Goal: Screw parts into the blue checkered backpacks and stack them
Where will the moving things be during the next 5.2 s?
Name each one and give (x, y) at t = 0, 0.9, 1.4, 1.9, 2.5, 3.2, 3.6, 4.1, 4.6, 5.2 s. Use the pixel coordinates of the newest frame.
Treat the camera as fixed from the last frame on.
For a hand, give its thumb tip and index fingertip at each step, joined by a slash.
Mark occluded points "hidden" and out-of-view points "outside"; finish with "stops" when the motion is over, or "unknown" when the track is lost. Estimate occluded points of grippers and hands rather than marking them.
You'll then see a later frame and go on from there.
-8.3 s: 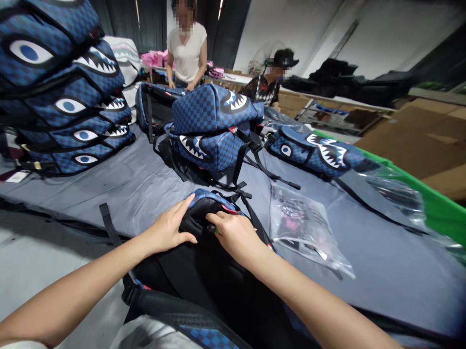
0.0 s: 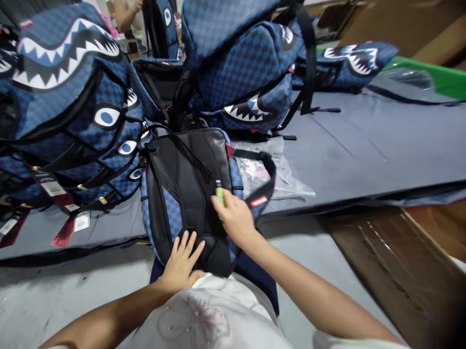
blue checkered shark backpack: (191, 199) (190, 207) (181, 197) (178, 193) (179, 194) (176, 194) (177, 197) (181, 208) (211, 249) (212, 236)
green and black screwdriver: (220, 195) (238, 222) (239, 188) (241, 186) (237, 183) (234, 184) (234, 185) (226, 215) (230, 239) (237, 225)
left hand: (199, 275)/(202, 246) (211, 156)/(197, 153) (211, 192)/(210, 182) (212, 192)/(210, 189) (211, 190)/(211, 191) (211, 189)/(208, 190) (211, 190)/(209, 189) (202, 186)/(202, 183) (212, 217)/(210, 213) (213, 194)/(224, 155)
right hand: (217, 206)/(210, 197) (235, 224)/(234, 214) (225, 186)/(227, 184) (220, 185)/(221, 189) (218, 184)/(219, 188) (217, 183)/(218, 188) (217, 184)/(219, 188) (217, 204)/(217, 191) (215, 218)/(209, 209) (221, 218)/(217, 206)

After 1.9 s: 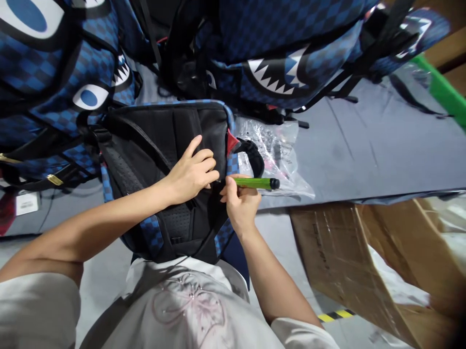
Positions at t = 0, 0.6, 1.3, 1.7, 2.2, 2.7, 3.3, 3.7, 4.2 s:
blue checkered shark backpack: (167, 179) (168, 179) (165, 180) (166, 184) (172, 203) (209, 265) (208, 242) (211, 232) (203, 227)
green and black screwdriver: (253, 182) (249, 179) (244, 178) (242, 179) (230, 221) (238, 262) (245, 237) (249, 211) (243, 200)
left hand: (211, 181)/(210, 178) (211, 180)/(209, 180) (211, 179)/(207, 178) (210, 180)/(208, 177) (202, 176)/(202, 172) (215, 226)/(211, 218) (215, 186)/(243, 137) (208, 181)/(237, 142) (208, 176)/(228, 136)
right hand: (226, 177)/(224, 181) (224, 175)/(221, 179) (223, 174)/(221, 178) (222, 175)/(221, 178) (221, 206)/(224, 189) (222, 231)/(217, 224) (224, 225)/(223, 211) (229, 203)/(228, 199) (225, 198)/(221, 194)

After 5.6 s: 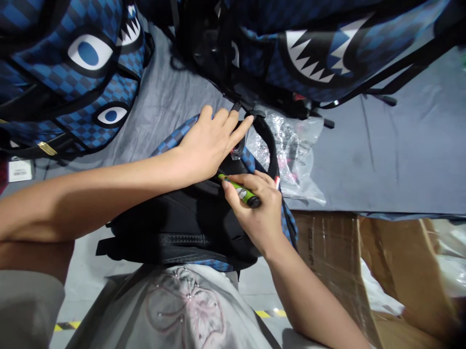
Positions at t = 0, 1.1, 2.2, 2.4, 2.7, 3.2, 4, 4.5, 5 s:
blue checkered shark backpack: (197, 208) (198, 205) (207, 227) (207, 223) (210, 226) (199, 219) (191, 212) (192, 213) (185, 212)
green and black screwdriver: (240, 191) (242, 190) (203, 190) (205, 186) (208, 190) (193, 183) (189, 181) (189, 182) (185, 182)
left hand: (235, 167)/(263, 118) (225, 155)/(248, 121) (150, 180)/(188, 115) (153, 162)/(194, 117) (151, 166)/(172, 102) (157, 158)/(179, 105) (162, 157)/(180, 107) (160, 157)/(180, 107) (159, 155)/(176, 105)
right hand: (227, 183)/(228, 183) (231, 181)/(230, 184) (190, 188)/(191, 190) (193, 180)/(193, 183) (194, 185)/(194, 185) (176, 176)/(178, 174) (175, 182)/(172, 172) (175, 179)/(172, 172) (168, 176)/(166, 169)

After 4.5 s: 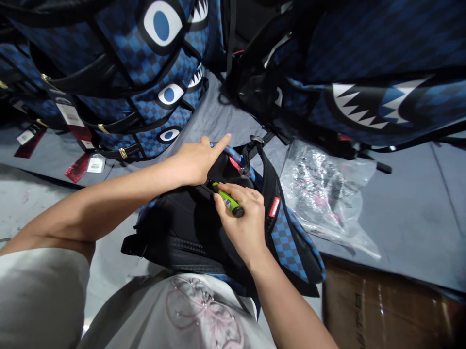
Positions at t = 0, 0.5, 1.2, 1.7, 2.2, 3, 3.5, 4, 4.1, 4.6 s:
blue checkered shark backpack: (222, 228) (212, 224) (193, 217) (195, 217) (198, 219) (208, 226) (207, 228) (208, 228) (208, 225) (203, 226)
green and black screwdriver: (227, 199) (222, 198) (325, 237) hidden hidden (333, 232) (228, 192) (220, 196) (206, 184) (201, 170)
clear plastic bag of parts: (326, 194) (326, 194) (326, 194) (326, 192) (327, 191) (345, 198) stops
left hand: (202, 172)/(228, 136) (202, 171)/(225, 134) (206, 164)/(221, 130) (204, 166)/(221, 131) (201, 167)/(220, 131) (202, 173)/(226, 133) (202, 174)/(225, 134) (193, 193)/(194, 148) (192, 195)/(192, 148) (191, 194)/(190, 147)
right hand: (215, 193)/(213, 187) (208, 189)/(207, 184) (326, 243)/(324, 227) unknown

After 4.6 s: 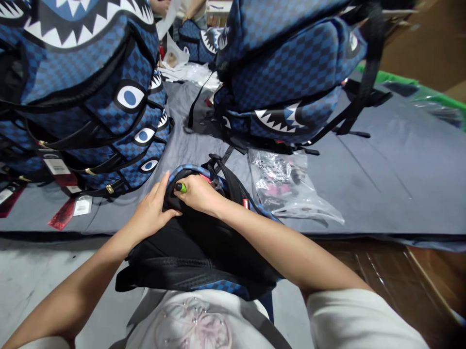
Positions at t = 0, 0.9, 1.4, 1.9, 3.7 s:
blue checkered shark backpack: (197, 240) (201, 236) (235, 229) hidden (175, 86)
green and black screwdriver: (181, 187) (209, 201) (281, 268) outside (163, 165)
left hand: (178, 210)/(169, 171) (177, 205)/(168, 182) (213, 222)/(225, 178) unknown
right hand: (176, 193)/(179, 199) (213, 203)/(210, 206) (268, 274)/(255, 259) outside (149, 151)/(151, 152)

